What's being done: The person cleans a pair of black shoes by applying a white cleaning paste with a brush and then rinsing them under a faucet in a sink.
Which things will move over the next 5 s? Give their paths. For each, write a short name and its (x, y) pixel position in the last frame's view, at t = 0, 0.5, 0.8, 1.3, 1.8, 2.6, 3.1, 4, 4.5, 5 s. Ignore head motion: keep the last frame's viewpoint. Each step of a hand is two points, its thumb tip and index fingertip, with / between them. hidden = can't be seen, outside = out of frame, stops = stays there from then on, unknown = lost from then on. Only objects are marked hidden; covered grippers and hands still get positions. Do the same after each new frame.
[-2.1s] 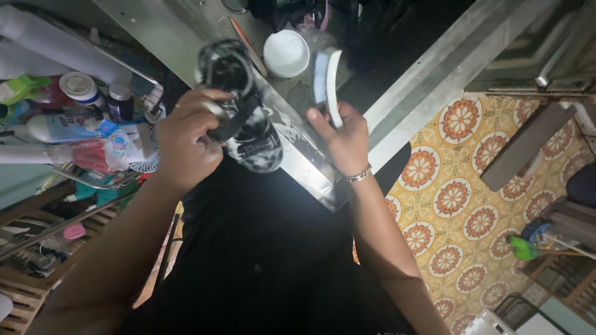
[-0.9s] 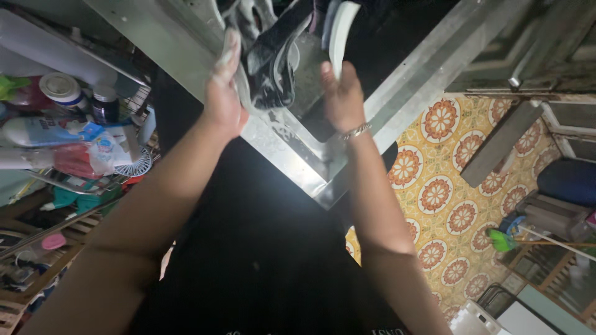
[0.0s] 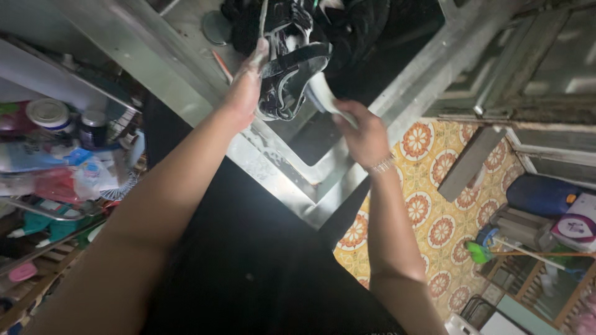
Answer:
black strapped sandal: (288, 58) (339, 109) (327, 96) (337, 84) (326, 72) (349, 95) (334, 85) (333, 92) (328, 87) (338, 97)
white scrub brush with blue bristles: (330, 100) (359, 131) (349, 118) (352, 105) (324, 130) (358, 108) (332, 138) (342, 126) (337, 126) (350, 136)
left hand: (259, 45)/(284, 47) (315, 121)/(324, 98) (297, 90)/(312, 83) (305, 80)/(322, 81) (296, 61)/(318, 64) (325, 85)/(332, 90) (320, 72)/(329, 76) (317, 72)/(328, 72) (313, 72)/(323, 70) (325, 88)/(335, 87)
right hand: (337, 119)/(340, 106) (356, 135)/(362, 130) (342, 146)/(348, 137) (342, 129)/(351, 121) (321, 151)/(327, 139) (354, 131)/(354, 125) (325, 161)/(332, 152) (339, 141)/(344, 122) (337, 147)/(343, 138) (351, 149)/(353, 137)

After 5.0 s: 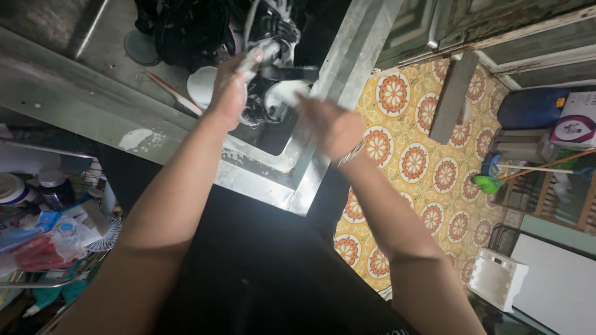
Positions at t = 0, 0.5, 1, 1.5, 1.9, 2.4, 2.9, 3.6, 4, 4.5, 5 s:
black strapped sandal: (275, 61) (278, 64) (274, 56) (267, 54) (261, 56) (257, 59) (148, 44) (178, 30) (268, 51) (248, 43) (262, 58)
white scrub brush with blue bristles: (296, 94) (303, 80) (288, 114) (272, 130) (273, 121) (271, 97) (262, 82) (261, 64) (281, 55) (264, 103) (290, 98)
left hand: (257, 55)/(269, 52) (263, 62)/(274, 55) (259, 55)/(271, 52) (251, 64)/(258, 57) (239, 64)/(253, 49) (234, 51)/(245, 46) (91, 49)/(124, 17) (141, 20)/(163, 12) (248, 51)/(260, 66) (224, 34)/(236, 35) (244, 49)/(256, 46)
right hand: (302, 107)/(299, 94) (315, 94)/(316, 87) (296, 130)/(295, 119) (283, 142)/(282, 144) (285, 131)/(281, 133) (279, 105)/(277, 108) (273, 99)/(273, 93) (280, 80)/(280, 73) (285, 76)/(287, 60) (268, 121)/(272, 112) (295, 107)/(296, 94)

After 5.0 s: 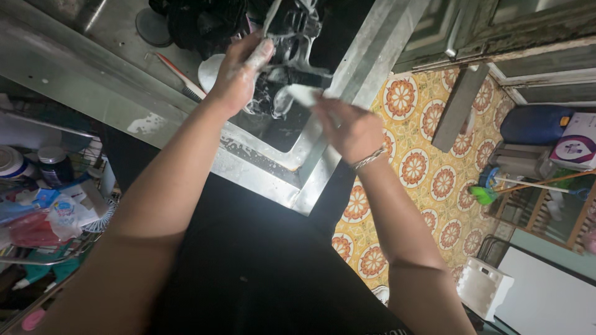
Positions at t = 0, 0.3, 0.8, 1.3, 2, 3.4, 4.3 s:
black strapped sandal: (286, 54) (283, 54) (290, 54) (289, 56) (270, 48) (276, 45) (265, 38)
white scrub brush with blue bristles: (310, 99) (306, 98) (303, 106) (282, 123) (282, 90) (286, 55) (278, 87)
left hand: (269, 44)/(281, 41) (263, 41)/(274, 41) (270, 44)/(275, 30) (269, 60)/(270, 27) (252, 52)/(259, 19) (260, 43)/(268, 20) (231, 34)/(239, 21)
right hand: (314, 108)/(318, 96) (314, 117)/(315, 98) (309, 122)/(307, 101) (284, 134)/(287, 129) (297, 108)/(294, 114) (294, 71)/(296, 84) (279, 109)/(283, 95)

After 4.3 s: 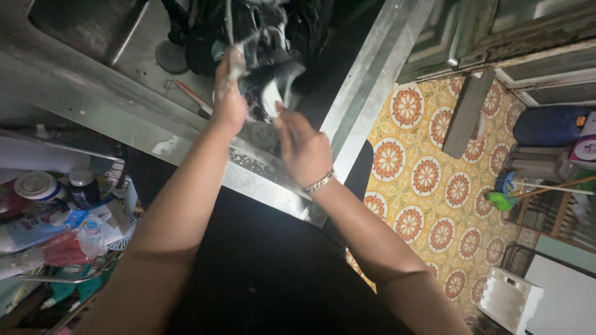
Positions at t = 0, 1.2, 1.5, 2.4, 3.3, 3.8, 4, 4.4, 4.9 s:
black strapped sandal: (263, 60) (276, 72) (280, 76) (275, 74) (260, 72) (249, 167) (247, 175) (254, 166) (245, 137)
white scrub brush with blue bristles: (276, 104) (298, 94) (300, 80) (289, 79) (334, 143) (336, 134) (333, 153) (340, 114) (316, 136)
left hand: (230, 58)/(238, 46) (270, 65)/(276, 66) (270, 71)/(278, 70) (261, 58)/(270, 55) (234, 59)/(256, 61) (250, 140)/(261, 155) (243, 158)/(251, 171) (231, 155)/(239, 154) (279, 174)/(258, 132)
right hand: (278, 125)/(280, 111) (303, 112)/(300, 95) (306, 103)/(309, 92) (297, 105)/(297, 92) (328, 156)/(334, 143) (294, 167)/(319, 155) (291, 170)/(302, 163) (301, 137)/(318, 141) (281, 161)/(295, 163)

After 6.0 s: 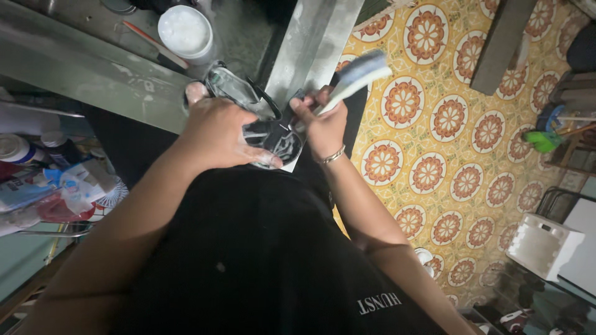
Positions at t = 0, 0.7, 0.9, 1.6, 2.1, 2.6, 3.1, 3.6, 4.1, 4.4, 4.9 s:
black strapped sandal: (250, 115) (244, 116) (232, 109) (129, 104) (109, 101) (125, 107) (152, 115) (165, 113) stops
white scrub brush with blue bristles: (350, 84) (318, 89) (324, 75) (219, 33) (211, 40) (241, 82) (230, 111) (235, 104) (225, 114) (229, 103) (245, 103)
left hand: (276, 166)/(261, 127) (259, 156)/(252, 133) (235, 161)/(237, 142) (174, 139)/(156, 114) (155, 142)/(160, 120) (192, 144)/(169, 105) (215, 147)/(189, 87) (227, 146)/(204, 93) (227, 149)/(205, 94) (229, 150)/(201, 111) (227, 152)/(203, 110)
right hand: (293, 104)/(316, 100) (280, 136)/(302, 105) (273, 113)/(302, 96) (221, 57)/(238, 23) (215, 55)/(226, 34) (257, 111)/(249, 76) (243, 120)/(231, 101) (241, 116)/(233, 95) (236, 123)/(225, 105) (243, 113)/(235, 96) (250, 117)/(247, 94)

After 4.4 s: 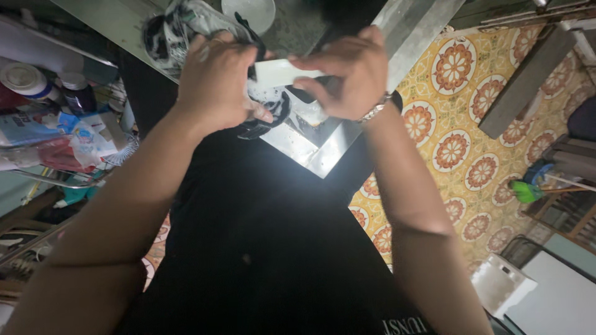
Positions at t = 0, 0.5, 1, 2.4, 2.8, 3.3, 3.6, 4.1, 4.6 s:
white scrub brush with blue bristles: (291, 72) (308, 76) (300, 77) (293, 78) (288, 90) (309, 84) (312, 83) (307, 90) (302, 90)
left hand: (271, 122)/(255, 73) (270, 123)/(258, 73) (275, 123)/(264, 63) (278, 115)/(261, 65) (278, 114)/(270, 59) (283, 109)/(268, 72) (282, 114)/(264, 69) (282, 118)/(276, 73) (280, 118)/(269, 75)
right hand: (301, 87)/(300, 67) (309, 92)/(313, 68) (301, 93)/(306, 69) (297, 93)/(300, 73) (291, 105)/(293, 84) (304, 100)/(314, 77) (311, 97)/(320, 74) (310, 104)/(314, 84) (309, 101)/(312, 83)

